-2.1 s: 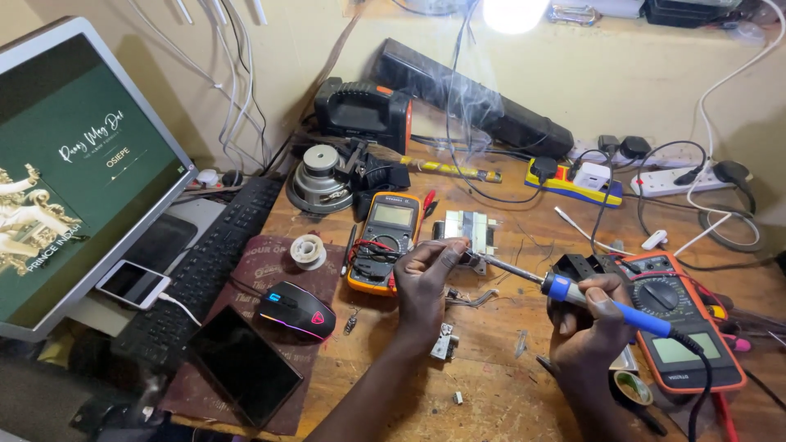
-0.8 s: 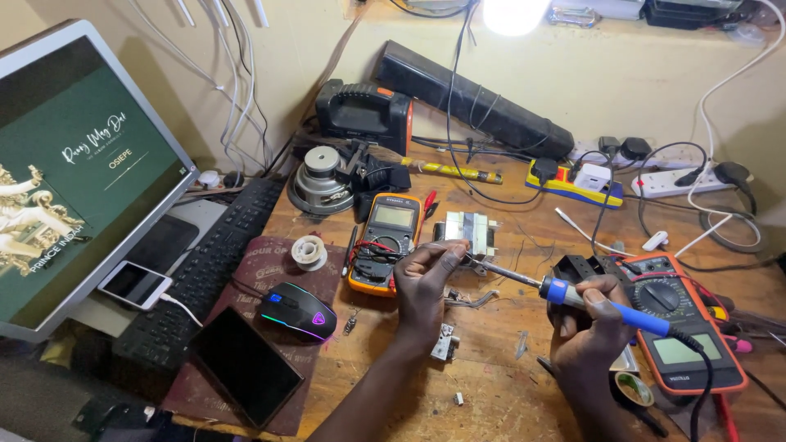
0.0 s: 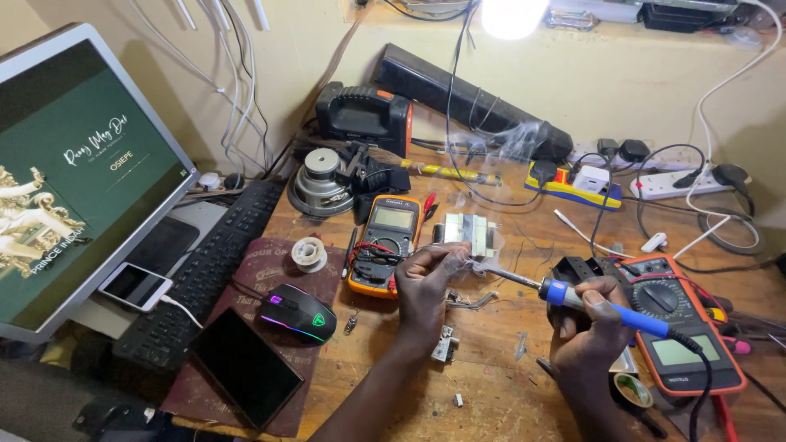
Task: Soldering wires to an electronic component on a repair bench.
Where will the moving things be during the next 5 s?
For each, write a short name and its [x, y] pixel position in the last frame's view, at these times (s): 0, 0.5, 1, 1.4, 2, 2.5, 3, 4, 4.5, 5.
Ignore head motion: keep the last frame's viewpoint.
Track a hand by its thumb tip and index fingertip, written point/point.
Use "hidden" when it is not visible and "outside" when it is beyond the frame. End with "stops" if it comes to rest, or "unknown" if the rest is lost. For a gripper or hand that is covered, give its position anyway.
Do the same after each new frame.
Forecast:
blue soldering iron: [577, 298] [578, 279] [538, 266] [542, 269] [553, 263] [585, 275] [583, 313] stops
short piece of solder wire: [468, 259] [468, 260] [491, 276] [497, 283] [508, 295] [475, 259] stops
left hand: [465, 251]/[466, 243] [463, 253]/[465, 247] [491, 275]/[493, 268] [495, 283]/[498, 280] [502, 296]/[508, 289] [463, 256]/[468, 247] [458, 249]/[463, 239] [462, 253]/[468, 243] stops
right hand: [587, 296]/[578, 296] [589, 281]/[587, 277] [492, 284]/[536, 262] [507, 283]/[542, 266] [518, 279]/[551, 260] [576, 285]/[588, 277] [599, 320]/[592, 313] stops

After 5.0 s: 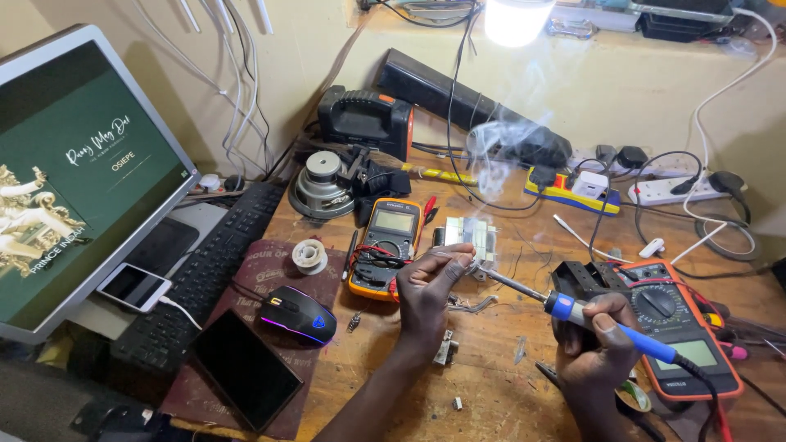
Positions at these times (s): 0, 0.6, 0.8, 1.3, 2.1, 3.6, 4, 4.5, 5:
blue soldering iron: [580, 314] [580, 314] [580, 314] [581, 314] [581, 313] [542, 262] [566, 281] [598, 237] [591, 220]
short piece of solder wire: [474, 262] [474, 261] [475, 261] [475, 263] [476, 265] [510, 312] [511, 313] hidden hidden
left hand: [466, 258]/[472, 250] [467, 258]/[473, 250] [468, 258]/[474, 248] [470, 260]/[474, 254] [471, 262]/[475, 256] [509, 322]/[506, 323] [491, 316]/[500, 318] [487, 290]/[489, 294] [454, 267]/[458, 271]
right hand: [596, 321]/[587, 314] [597, 322]/[587, 316] [597, 321]/[588, 314] [597, 322]/[587, 313] [599, 320]/[588, 313] [513, 295]/[539, 268] [542, 316]/[570, 290] [577, 264]/[592, 231] [574, 238]/[586, 215]

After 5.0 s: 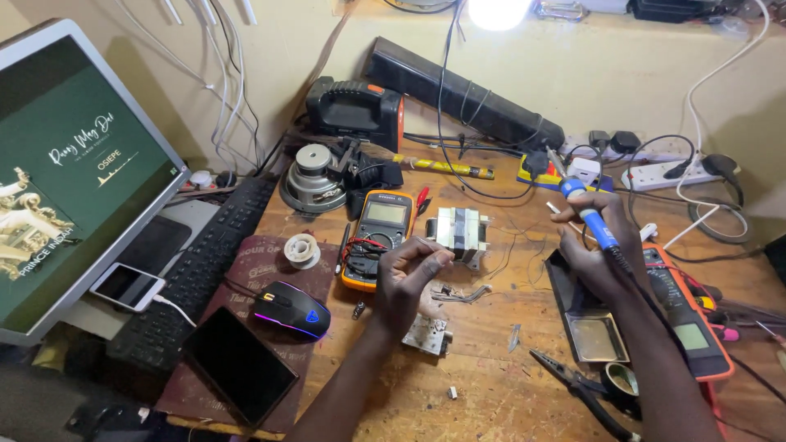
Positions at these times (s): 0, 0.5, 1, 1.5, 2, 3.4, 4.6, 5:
blue soldering iron: [582, 206] [569, 216] [540, 234] [550, 231] [519, 249] stops
thin copper lead wire: [507, 255] [507, 255] [494, 263] [501, 268] [495, 271] stops
left hand: [444, 257]/[449, 262] [384, 232]/[396, 234] [464, 277]/[463, 278] [474, 280]/[470, 283] [484, 279]/[482, 275] [488, 270]/[490, 267] [487, 272]/[483, 275] [486, 275]/[481, 278]
right hand: [565, 225]/[577, 202] [543, 240]/[566, 216] [511, 260]/[535, 231] [518, 260]/[546, 224] [498, 274]/[510, 254] [499, 275]/[522, 257] [495, 276]/[516, 256] [493, 278]/[514, 255]

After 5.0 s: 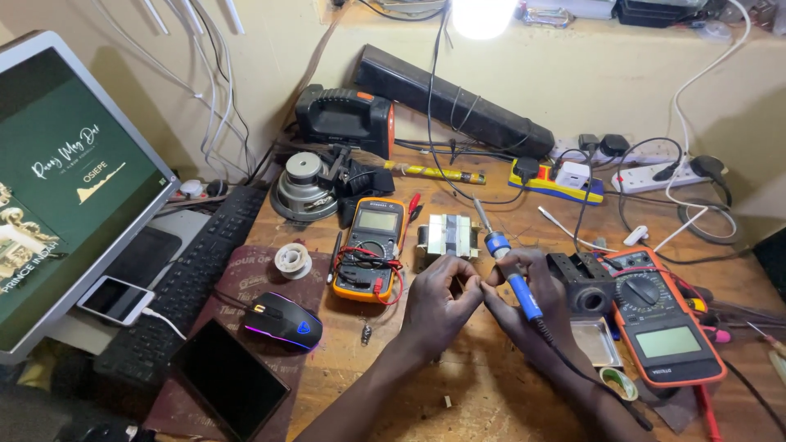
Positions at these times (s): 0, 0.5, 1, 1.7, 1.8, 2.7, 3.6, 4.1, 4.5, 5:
blue soldering iron: [505, 260] [552, 244] [557, 243] [529, 253] [532, 253] [520, 256] [519, 262] [511, 259] [511, 266] [539, 249]
thin copper lead wire: [481, 281] [501, 280] [504, 281] [484, 276] [488, 276] [492, 273] [491, 284] [486, 283] [487, 287] [499, 284]
left hand: [476, 283]/[472, 287] [449, 263]/[452, 264] [495, 303]/[493, 300] [479, 270]/[480, 264] [483, 272]/[484, 265] [482, 275]/[479, 273] [483, 277]/[478, 281] [479, 280]/[476, 283] [480, 284]/[476, 285] [405, 274]/[413, 269]
right hand: [484, 286]/[504, 263] [506, 258]/[549, 237] [535, 260]/[570, 252] [512, 282]/[541, 264] [513, 275]/[543, 264] [502, 271]/[523, 262] [502, 283]/[521, 265] [494, 289]/[511, 263] [494, 287]/[512, 268] [504, 273]/[540, 248]

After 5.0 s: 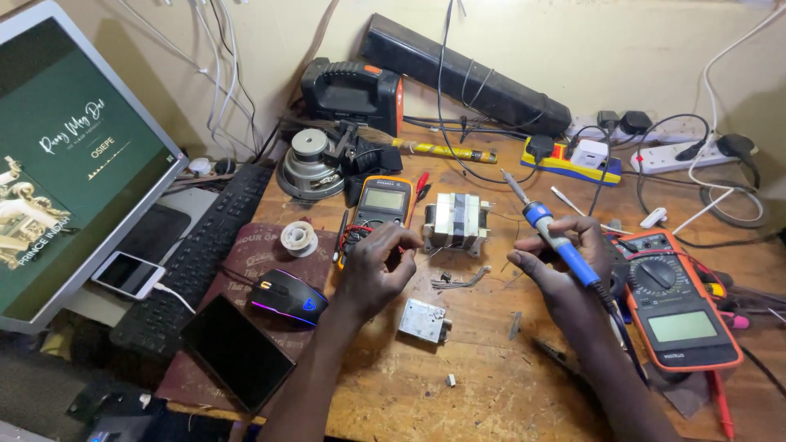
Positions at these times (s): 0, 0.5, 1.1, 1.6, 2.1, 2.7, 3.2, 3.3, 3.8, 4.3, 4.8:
blue soldering iron: [549, 228] [544, 231] [521, 239] [528, 236] [525, 235] [523, 240] [517, 242] [520, 238] [541, 229] [540, 237] [529, 242]
thin copper lead wire: [506, 264] [502, 271] [481, 258] [491, 253] [490, 252] [493, 259] [488, 260] [488, 257] [492, 262] [502, 261] [495, 257]
left hand: [409, 253]/[418, 248] [496, 274]/[497, 274] [477, 242]/[475, 248] [486, 257]/[491, 247] [479, 251]/[485, 247] [481, 254]/[487, 246] [476, 250]/[483, 248] [468, 243]/[476, 241] [466, 241]/[473, 238] [454, 239]/[467, 215] [483, 262]/[493, 232]
right hand: [511, 253]/[550, 228] [511, 250]/[557, 231] [490, 266]/[525, 243] [500, 259]/[534, 239] [494, 257]/[528, 238] [501, 264]/[524, 249] [496, 265]/[518, 249] [494, 262]/[520, 245] [500, 261]/[537, 236] [506, 252]/[542, 240] [501, 258]/[528, 247]

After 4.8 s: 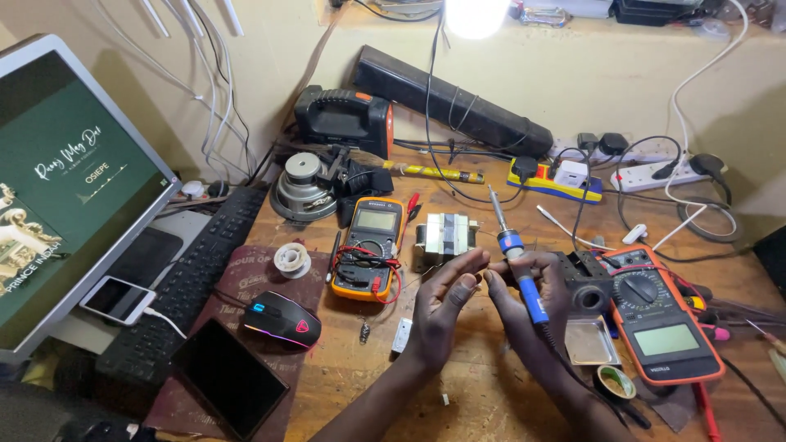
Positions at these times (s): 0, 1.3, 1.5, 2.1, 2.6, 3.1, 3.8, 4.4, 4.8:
blue soldering iron: [516, 259] [455, 247] [482, 233] [480, 238] [492, 237] [489, 246] [507, 239] [529, 232] [506, 242]
small component with wire legs: hidden [429, 261] [452, 257] [441, 260] [437, 259] [442, 260] [460, 270] stops
left hand: [472, 279]/[481, 250] [391, 245]/[421, 236] [455, 287]/[473, 298] [429, 257]/[449, 248] [426, 247]/[432, 237] [430, 247]/[441, 240] [451, 258]/[459, 252] [445, 248]/[459, 248] [453, 251]/[462, 251]
right hand: [489, 275]/[515, 264] [443, 270]/[450, 260] [458, 255]/[471, 237] [456, 274]/[478, 241] [467, 272]/[490, 238] [460, 285]/[487, 252] [473, 276]/[505, 250] [492, 262]/[527, 232] [472, 277]/[506, 245]

